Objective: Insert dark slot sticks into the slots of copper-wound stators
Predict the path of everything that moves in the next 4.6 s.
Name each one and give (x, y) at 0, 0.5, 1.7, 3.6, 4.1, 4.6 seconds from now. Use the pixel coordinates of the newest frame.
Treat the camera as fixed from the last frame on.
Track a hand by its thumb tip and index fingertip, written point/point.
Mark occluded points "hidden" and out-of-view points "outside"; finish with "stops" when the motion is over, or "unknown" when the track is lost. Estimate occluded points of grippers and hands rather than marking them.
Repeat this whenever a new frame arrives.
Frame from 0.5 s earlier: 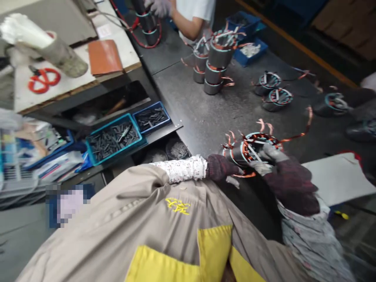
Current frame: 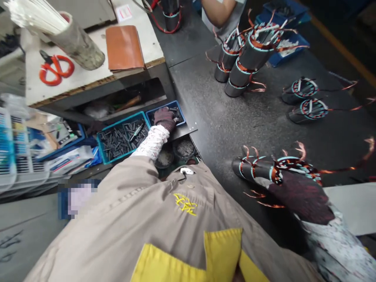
dark slot stick: hidden (181, 109) (253, 140) (258, 142) stops
dark slot stick: hidden hidden hidden hidden (171, 108) (206, 126)
left hand: (176, 119)/(172, 117) (182, 113)/(179, 112) (250, 134)/(241, 131) (173, 119)/(172, 116) (168, 113)/(170, 106) (206, 129)/(206, 127)
right hand: (261, 175)/(256, 174) (253, 167)/(251, 165) (242, 159)/(252, 152) unknown

